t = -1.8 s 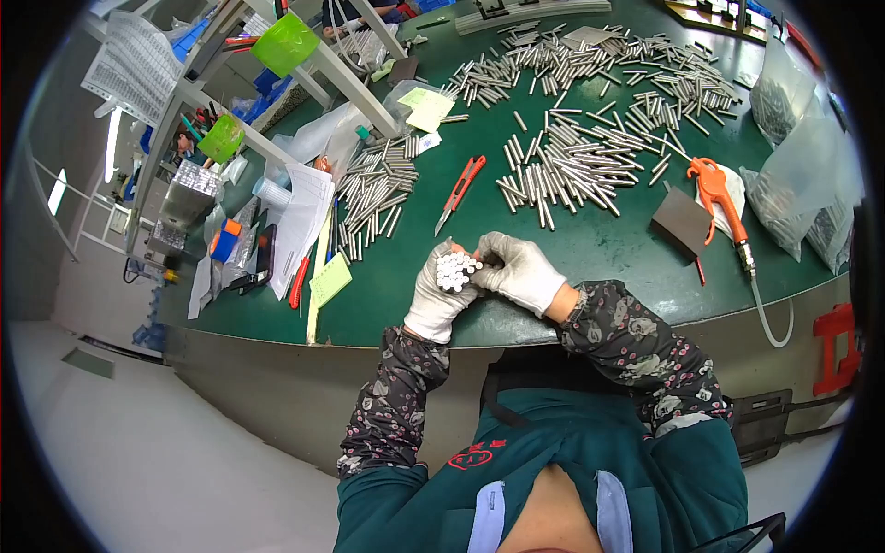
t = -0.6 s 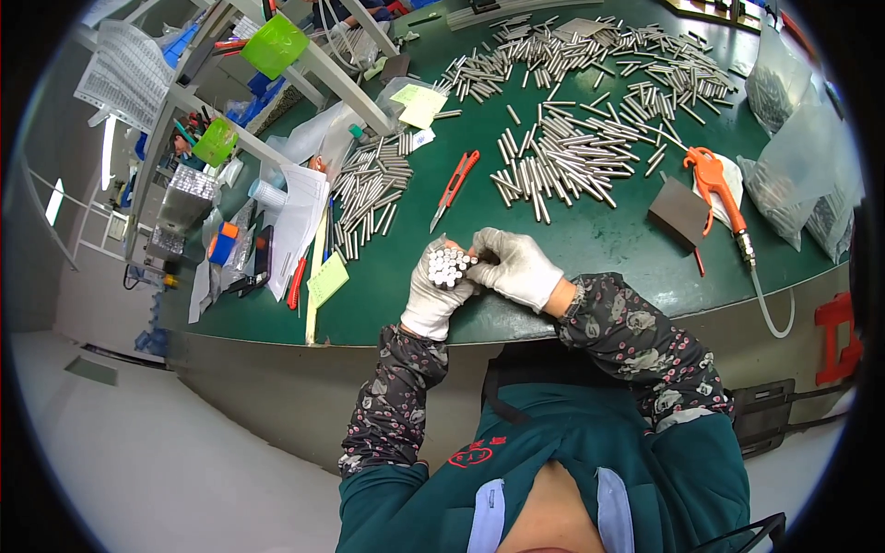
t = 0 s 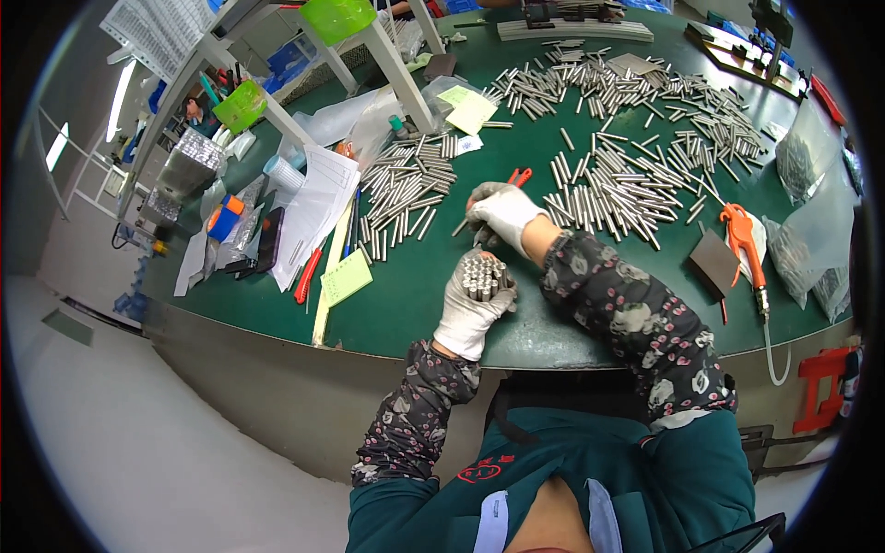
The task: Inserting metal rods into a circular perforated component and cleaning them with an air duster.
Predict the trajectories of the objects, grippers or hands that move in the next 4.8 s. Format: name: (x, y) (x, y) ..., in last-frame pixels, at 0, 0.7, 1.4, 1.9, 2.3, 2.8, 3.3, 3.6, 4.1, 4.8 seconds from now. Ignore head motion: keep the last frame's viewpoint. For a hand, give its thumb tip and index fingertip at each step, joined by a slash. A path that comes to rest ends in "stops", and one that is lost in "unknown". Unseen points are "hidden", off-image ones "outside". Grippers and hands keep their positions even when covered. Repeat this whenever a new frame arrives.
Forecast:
bundle of metal rods: (481, 278) (488, 273) (500, 289) (499, 288) (500, 286) (498, 286) (496, 279) stops
single metal rod: (460, 227) (419, 220) hidden hidden hidden hidden hidden hidden hidden hidden
left hand: (511, 291)/(492, 253) (513, 293)/(496, 253) (511, 290)/(506, 261) (511, 289)/(503, 261) (519, 296)/(506, 263) (512, 288)/(501, 263) (524, 306)/(501, 254) (522, 305)/(500, 254) (521, 303)/(503, 253) (517, 306)/(512, 257)
right hand: (468, 214)/(466, 210) (516, 275)/(502, 250) (516, 296)/(510, 273) (517, 297)/(509, 273) (519, 297)/(511, 273) (518, 295)/(511, 272) (516, 290)/(508, 270) (515, 287)/(509, 268) (515, 287)/(508, 268) (520, 267)/(516, 256)

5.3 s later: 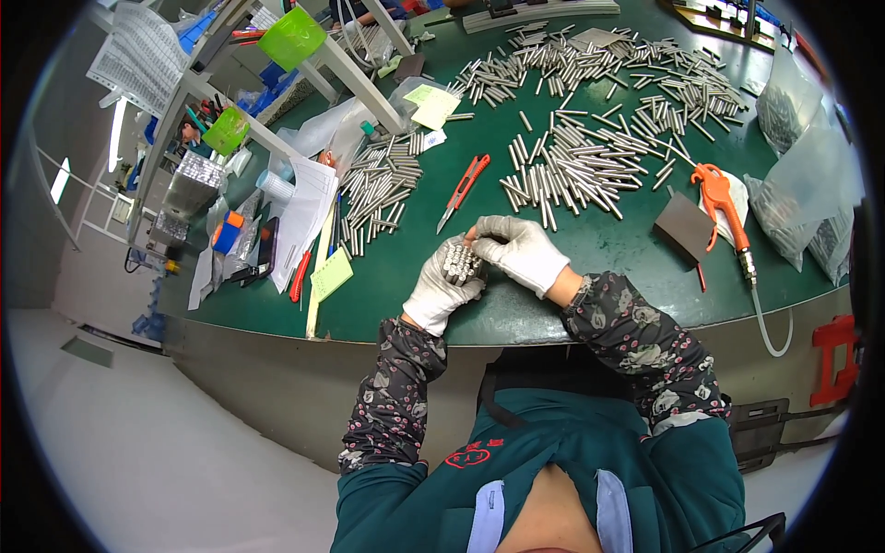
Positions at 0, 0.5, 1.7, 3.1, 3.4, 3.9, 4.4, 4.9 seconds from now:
bundle of metal rods: (460, 260) (461, 266) (461, 264) (474, 264) (481, 268) (474, 264) (461, 264) (457, 260)
single metal rod: hidden hidden (472, 235) (441, 214) (399, 191) hidden hidden hidden
right hand: (476, 246)/(468, 240) (472, 247)/(472, 240) (477, 231)/(467, 224) (439, 203)/(441, 196) (400, 193)/(403, 179) (485, 239)/(480, 235) (476, 248)/(470, 243) (475, 245)/(468, 245)

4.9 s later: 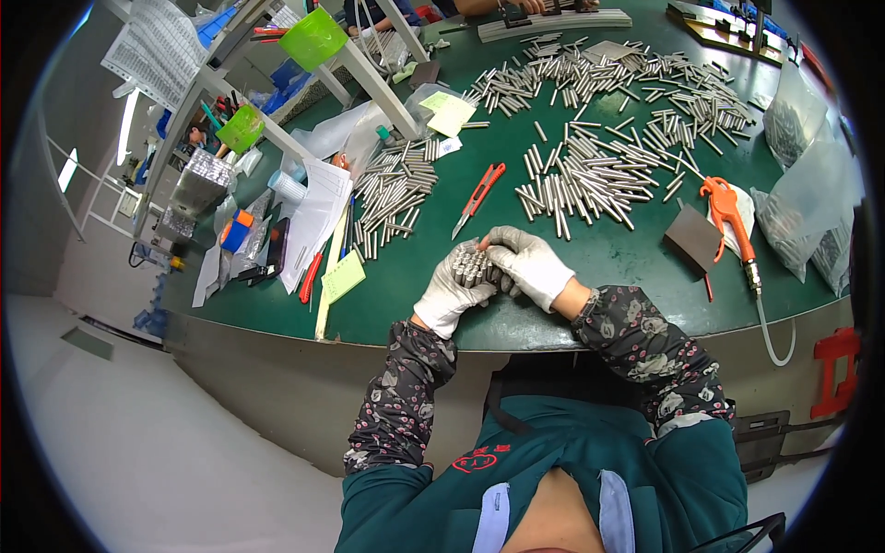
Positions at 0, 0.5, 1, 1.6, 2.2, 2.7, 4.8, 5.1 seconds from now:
bundle of metal rods: (472, 267) (472, 266) (475, 264) (471, 271) hidden hidden (536, 263) (540, 262)
dark brown sanding block: (694, 238) (694, 238) (694, 238) (694, 238) (694, 238) (694, 238) (578, 234) (606, 211)
left hand: (496, 291)/(487, 243) (498, 292)/(493, 246) (500, 288)/(494, 246) (500, 289)/(494, 254) (513, 266)/(514, 242) (547, 290)/(544, 250) stops
right hand: (490, 252)/(482, 252) (492, 252)/(482, 254) (495, 249)/(487, 250) (456, 247)/(460, 239) (505, 308)/(478, 253) (535, 286)/(511, 242) (568, 282)/(564, 233) (582, 255)/(579, 213)

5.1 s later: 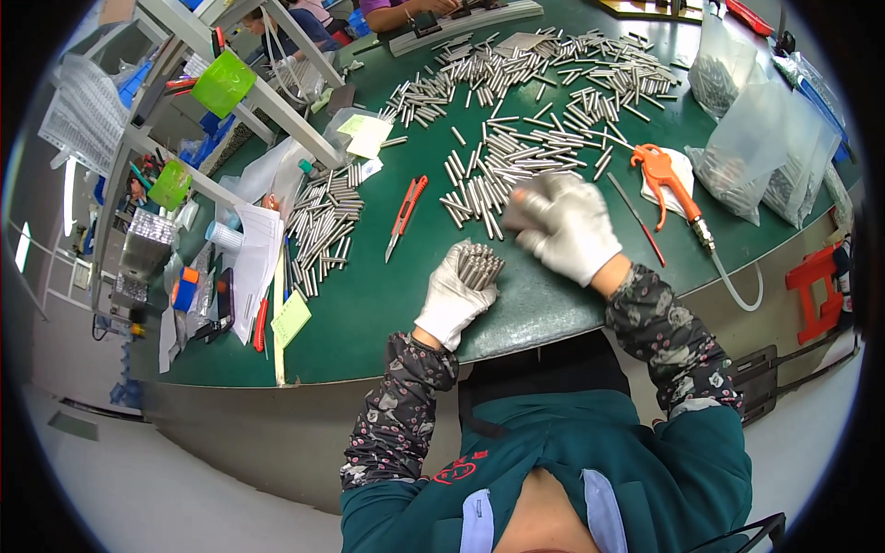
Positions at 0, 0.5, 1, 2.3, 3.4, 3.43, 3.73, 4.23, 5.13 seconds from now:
bundle of metal rods: (480, 267) (482, 269) (483, 272) (483, 274) (475, 283) stops
dark brown sanding block: (532, 205) (520, 205) (526, 212) (551, 210) (509, 257) (525, 248) (550, 225) (552, 217) (582, 233)
left hand: (498, 291)/(480, 248) (496, 289)/(484, 248) (501, 294)/(485, 245) (500, 297)/(484, 249) (502, 304)/(488, 255) stops
right hand: (517, 253)/(506, 212) (505, 263)/(489, 216) (516, 260)/(504, 211) (533, 259)/(529, 212) (530, 268)/(524, 225) (535, 262)/(531, 222) (534, 271)/(526, 226) (541, 256)/(534, 218) (579, 265)/(579, 219)

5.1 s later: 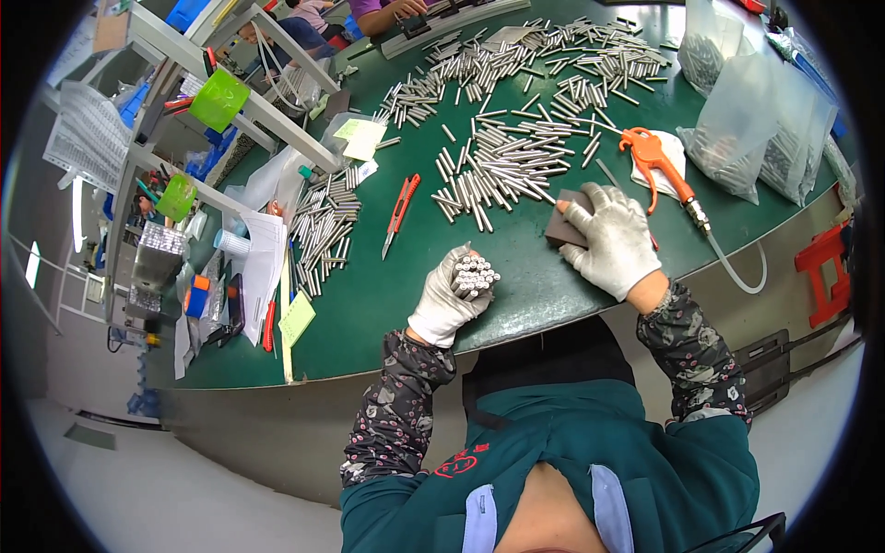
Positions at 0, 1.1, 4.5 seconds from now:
bundle of metal rods: (473, 276) (497, 266) (503, 269)
dark brown sanding block: (571, 220) (587, 223) (507, 232)
left hand: (491, 298)/(475, 248) (529, 286)/(495, 224) (532, 275)/(475, 200)
right hand: (569, 252)/(567, 206) (505, 283)/(505, 249) (525, 268)/(506, 240)

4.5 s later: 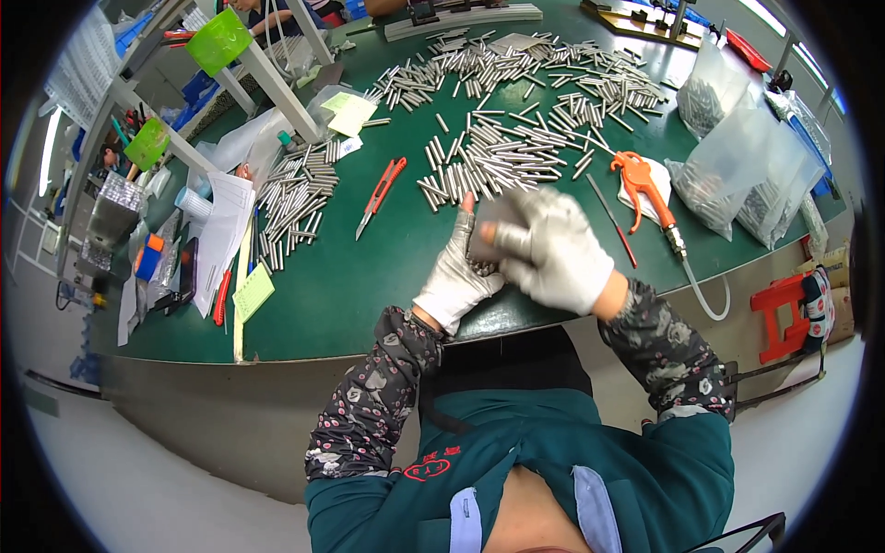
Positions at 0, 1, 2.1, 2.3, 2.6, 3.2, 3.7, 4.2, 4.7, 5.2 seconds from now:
dark brown sanding block: (499, 228) (540, 210) (573, 227) (573, 227) (573, 227) (573, 227) (573, 227) (554, 229) (510, 268) (503, 265)
left hand: (510, 275)/(463, 192) (511, 260)/(488, 202) (512, 284)/(481, 197) (513, 285)/(480, 198) (513, 286)/(481, 197) (513, 283)/(483, 200) (513, 288)/(484, 200) (506, 291)/(488, 208) (502, 268)/(486, 214) (505, 281)/(485, 206)
right hand: (510, 267)/(496, 236) (534, 265)/(518, 230) (503, 277)/(497, 256) (499, 269)/(499, 253) (501, 266)/(498, 252) (499, 273)/(500, 250) (500, 266)/(497, 251) (546, 255)/(556, 205) (531, 304)/(518, 254) (530, 289)/(515, 245)

